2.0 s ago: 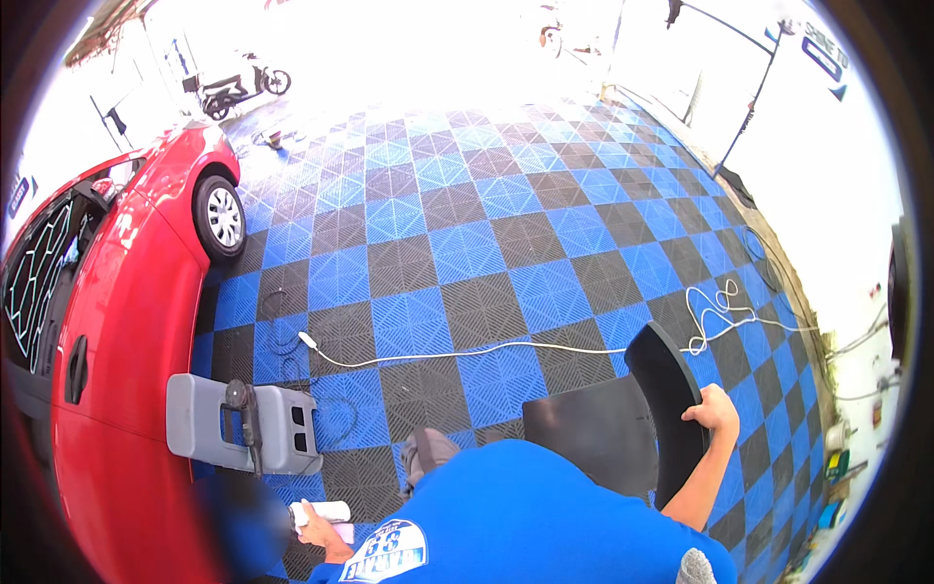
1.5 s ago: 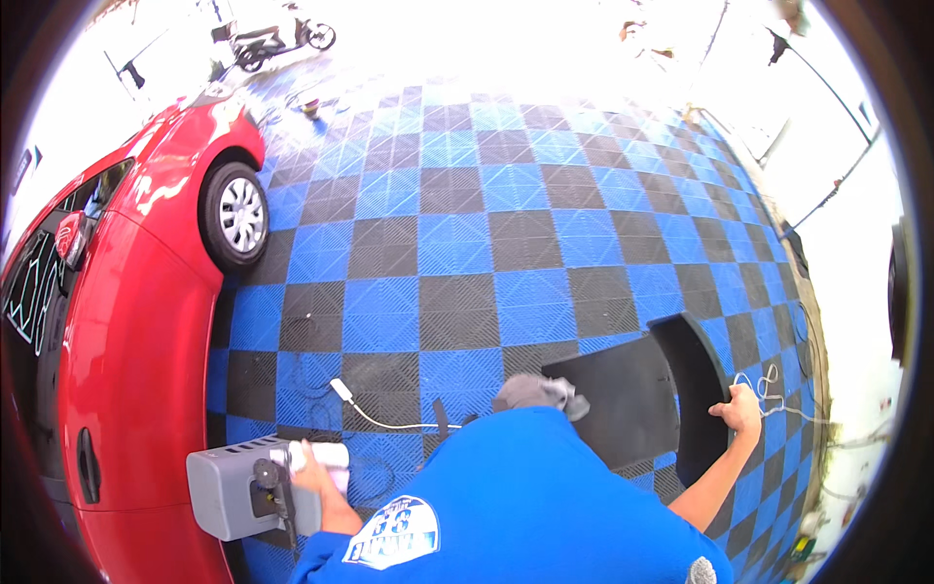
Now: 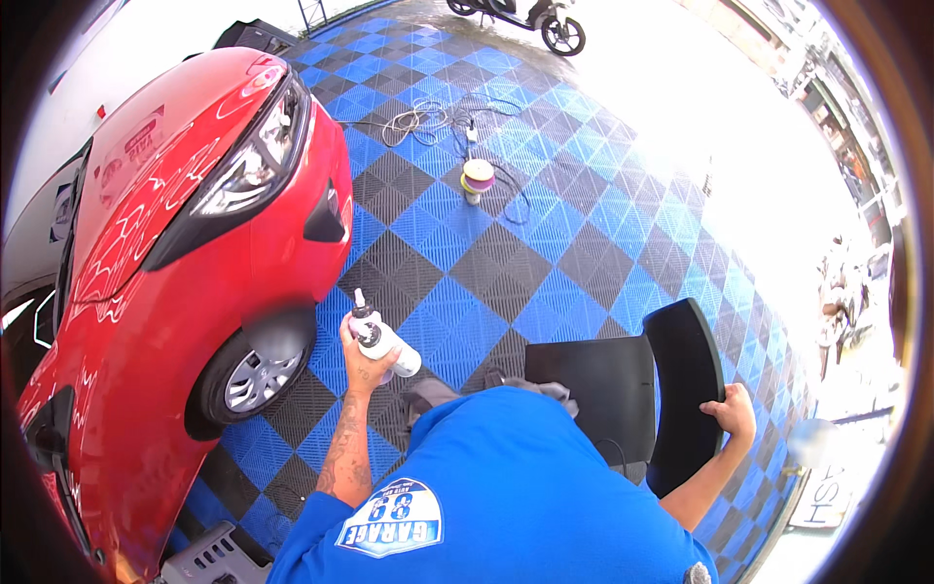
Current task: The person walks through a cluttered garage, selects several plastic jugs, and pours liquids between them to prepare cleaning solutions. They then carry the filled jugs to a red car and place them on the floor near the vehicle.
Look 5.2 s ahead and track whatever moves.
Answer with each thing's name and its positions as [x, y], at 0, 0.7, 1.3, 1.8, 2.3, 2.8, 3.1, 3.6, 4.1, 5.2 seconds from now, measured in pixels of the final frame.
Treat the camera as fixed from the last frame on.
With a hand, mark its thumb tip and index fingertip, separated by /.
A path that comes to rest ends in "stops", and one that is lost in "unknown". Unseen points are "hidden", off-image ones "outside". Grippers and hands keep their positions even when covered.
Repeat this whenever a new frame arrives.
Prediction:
black plastic chair: [630, 397] [602, 124] [454, 7] [360, 40] [324, 57] [333, 60] [326, 53] stops
white squeeze bottle: [387, 346] [383, 66] [349, 18] [316, 22] [305, 11] [341, 4] outside [336, 14] [330, 46] [327, 41]
pink squeeze bottle: [365, 324] [374, 73] [337, 31] [307, 35] [293, 29] [333, 17] [328, 12] [355, 24] [343, 52] [331, 45]
left hand: [399, 350]/[374, 321] [397, 85]/[381, 77] [361, 31]/[340, 32] [326, 30]/[317, 34] [312, 20]/[297, 30] [346, 12]/[330, 23] [339, 8]/[330, 14] [351, 22]/[345, 27] [340, 54]/[336, 55] [346, 52]/[343, 53]
right hand: [709, 408]/[714, 399] [643, 40]/[642, 41] outside outside [313, 11]/[315, 9] [335, 13]/[336, 8] [333, 3]/[319, 13] [338, 21]/[330, 27] [335, 51]/[325, 57] [334, 46]/[328, 51]

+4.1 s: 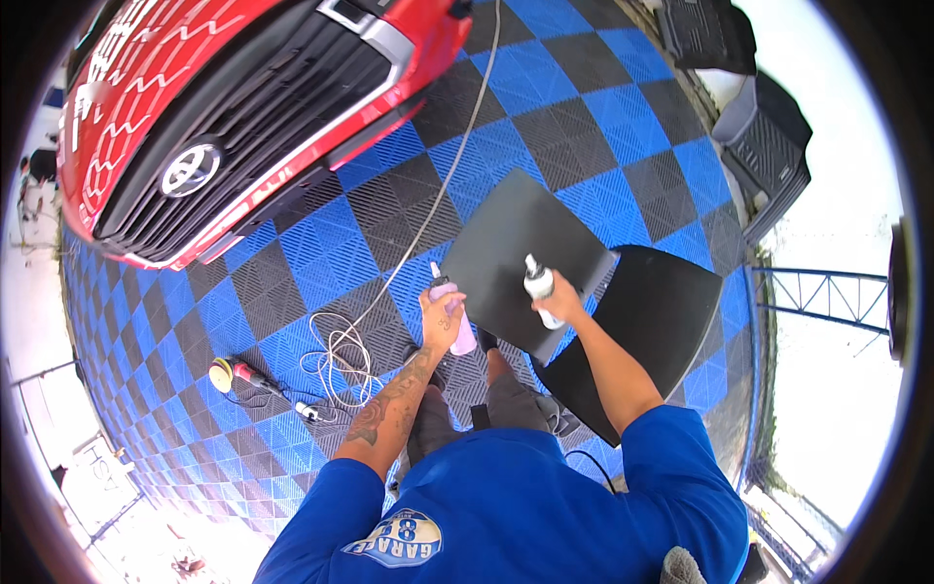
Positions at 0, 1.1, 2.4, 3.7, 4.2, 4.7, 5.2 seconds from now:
white squeeze bottle: [544, 295] [594, 306] stops
pink squeeze bottle: [454, 317] [577, 305] stops
stack of orange and purple polishing pads: [220, 377] [220, 377] [220, 377] [234, 375] [232, 420] [234, 499] [263, 500]
left hand: [461, 309]/[461, 297] [474, 326]/[479, 317] [291, 481]/[297, 479] [233, 376]/[224, 353] [228, 418]/[233, 402] [227, 495]/[233, 473] [237, 479]/[254, 467]
right hand: [535, 303]/[543, 274] [586, 308]/[599, 290] [282, 332]/[290, 326] [224, 481]/[231, 478] [236, 478]/[248, 473] [242, 501]/[255, 485] [273, 509]/[278, 490]

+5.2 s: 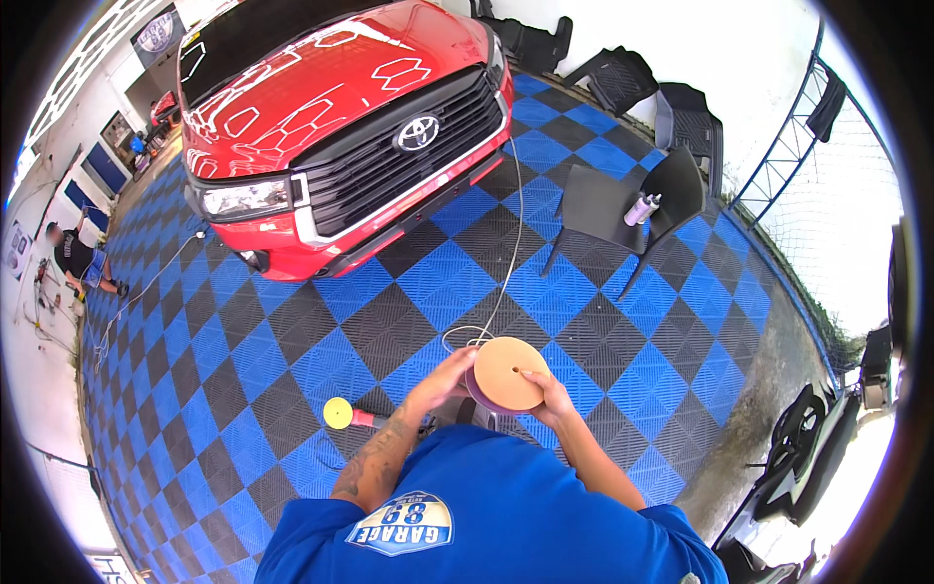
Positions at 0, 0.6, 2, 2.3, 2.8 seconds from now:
stack of orange and purple polishing pads: [508, 375] [619, 257] [603, 205] stops
left hand: [474, 352]/[484, 350] [461, 294]/[459, 299] [531, 306]/[526, 318] [545, 355]/[542, 364] [587, 431]/[590, 435]
right hand: [527, 372]/[519, 363] [629, 256]/[623, 260] [591, 219]/[591, 227] [586, 229]/[586, 235] [574, 228]/[575, 231]

